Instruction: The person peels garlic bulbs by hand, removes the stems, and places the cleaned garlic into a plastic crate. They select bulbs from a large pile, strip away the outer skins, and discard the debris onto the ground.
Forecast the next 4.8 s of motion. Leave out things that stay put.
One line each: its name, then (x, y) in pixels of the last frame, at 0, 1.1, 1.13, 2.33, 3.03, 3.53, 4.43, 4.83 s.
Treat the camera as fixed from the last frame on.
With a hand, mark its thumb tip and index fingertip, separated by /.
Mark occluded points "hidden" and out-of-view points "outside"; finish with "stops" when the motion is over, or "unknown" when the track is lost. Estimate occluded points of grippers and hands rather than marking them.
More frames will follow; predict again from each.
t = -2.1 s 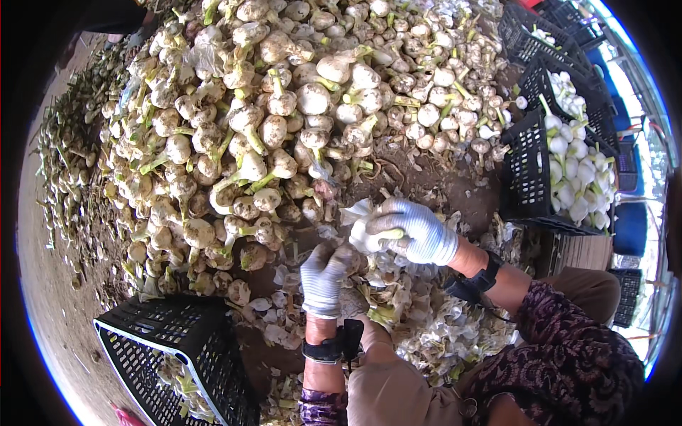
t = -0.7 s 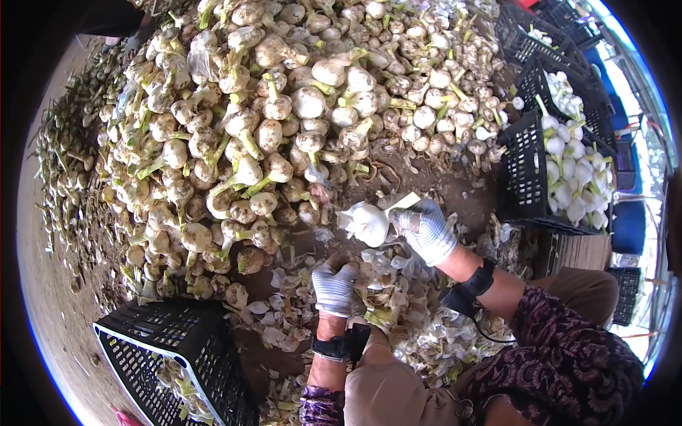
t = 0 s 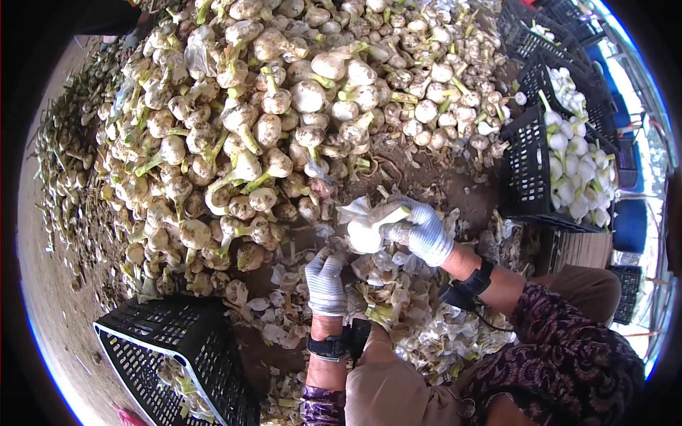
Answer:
large white garlic bulb: (364, 235) (494, 162) (509, 157) hidden hidden hidden hidden hidden
small garlic bulb with stem: (309, 208) (309, 208) (309, 208) (309, 208) (288, 209) (300, 240) (328, 260) (327, 266)
left hand: (343, 254)/(348, 245) (348, 279)/(347, 273) (354, 283)/(356, 279) (332, 271)/(330, 264) (293, 270)/(284, 262) (311, 255)/(285, 247) (318, 272)/(297, 253) (340, 272)/(313, 250)
right hand: (384, 234)/(377, 222) (512, 163)/(509, 155) (526, 156)/(524, 146) (323, 261)/(313, 241) (299, 210)/(284, 199) (315, 239)/(297, 226) (339, 241)/(334, 240) (325, 246)/(324, 243)

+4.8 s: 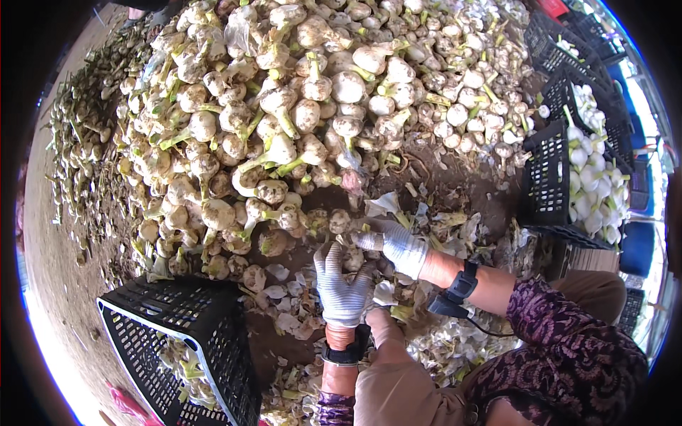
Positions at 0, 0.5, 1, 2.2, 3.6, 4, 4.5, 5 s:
small garlic bulb: (340, 222) (340, 222) (340, 222) (340, 222) (340, 222) (338, 233) (332, 260) (335, 265)
left hand: (365, 265)/(340, 240) (363, 272)/(340, 248) (356, 270)/(336, 249) (345, 260)/(329, 249) (338, 282)/(335, 273) (332, 277)/(325, 262) (349, 268)/(327, 246) (353, 269)/(329, 252)
right hand: (353, 238)/(350, 234) (360, 248)/(348, 224) (354, 254)/(344, 226) (355, 251)/(346, 243) (355, 215)/(352, 212) (355, 244)/(337, 236) (349, 237)/(338, 223) (350, 248)/(335, 231)

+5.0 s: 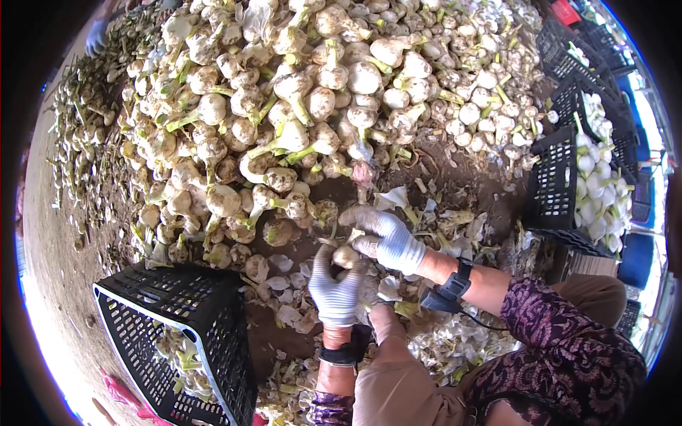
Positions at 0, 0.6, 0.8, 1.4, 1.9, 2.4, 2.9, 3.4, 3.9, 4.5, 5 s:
small garlic bulb: (345, 257) (343, 260) (358, 262) (362, 253) (368, 238) (370, 219) (361, 234) (366, 232) (372, 221) (377, 218) (376, 237)
left hand: (361, 262)/(337, 244) (351, 273)/(336, 247) (360, 286)/(367, 256) (352, 270)/(326, 234) (360, 268)/(356, 256) (374, 282)/(371, 280) (353, 243)/(354, 232) (355, 246)/(359, 243) (374, 248)/(364, 230) (374, 243)/(357, 227) (371, 256)/(368, 235)
right hand: (359, 241)/(345, 222) (368, 248)/(345, 232) (375, 231)/(350, 222) (378, 257)/(368, 246) (383, 237)/(376, 227) (391, 215)/(388, 208) (381, 249)/(368, 238) (384, 237)/(375, 228) (392, 211)/(386, 207) (399, 205)/(393, 202) (389, 226)/(386, 223)

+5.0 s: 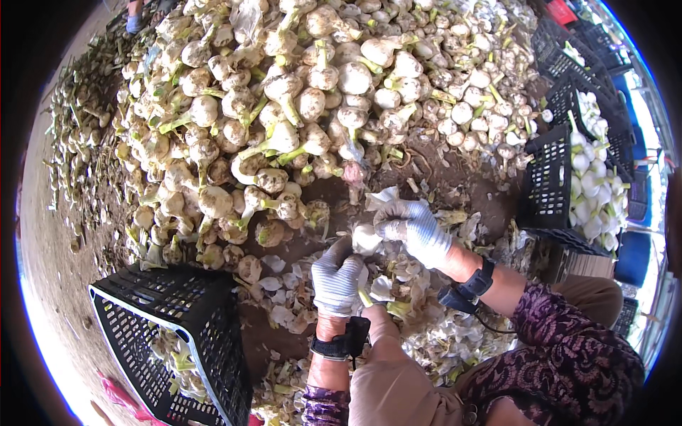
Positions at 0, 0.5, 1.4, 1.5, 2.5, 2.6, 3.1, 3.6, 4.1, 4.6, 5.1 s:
small garlic bulb: (365, 237) (369, 242) (368, 238) (369, 237) (383, 248) (374, 244) hidden hidden hidden hidden hidden
brownish garlic bulb with thick stem: (270, 233) (270, 233) (270, 233) (270, 233) (270, 233) (270, 233) (269, 238) (269, 242) (323, 263) (343, 264) (348, 262)
left hand: (361, 256)/(359, 236) (348, 250)/(349, 245) (344, 254)/(343, 243) (345, 253)/(343, 244) (343, 251)/(339, 238) (351, 257)/(344, 245) (352, 272)/(337, 259) (296, 278)/(269, 269) (345, 266)/(310, 246) (364, 269)/(322, 244) (336, 266)/(342, 246)
right hand: (379, 227)/(376, 223) (389, 228)/(384, 225) (391, 220)/(384, 226) (392, 220)/(386, 226) (400, 229)/(389, 227) (395, 230)/(382, 228) (275, 250)/(256, 235) (269, 237)/(258, 230) (320, 246)/(314, 211) (353, 247)/(341, 230) (369, 246)/(357, 222)

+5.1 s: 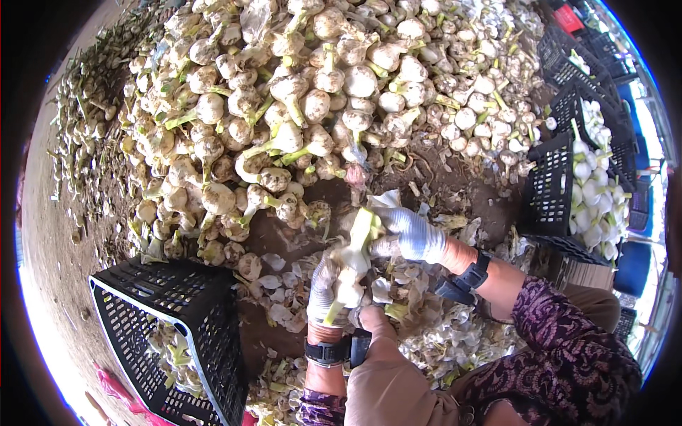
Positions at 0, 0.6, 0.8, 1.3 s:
brownish garlic bulb with thick stem: (347, 262) (337, 256) (368, 243) (405, 227)
left hand: (335, 266)/(343, 247) (348, 263)/(339, 240) (384, 254)/(351, 226) (403, 246)/(405, 239)
right hand: (369, 247)/(358, 223) (370, 240)/(355, 207) (383, 223)/(376, 209) (426, 213)/(417, 207)

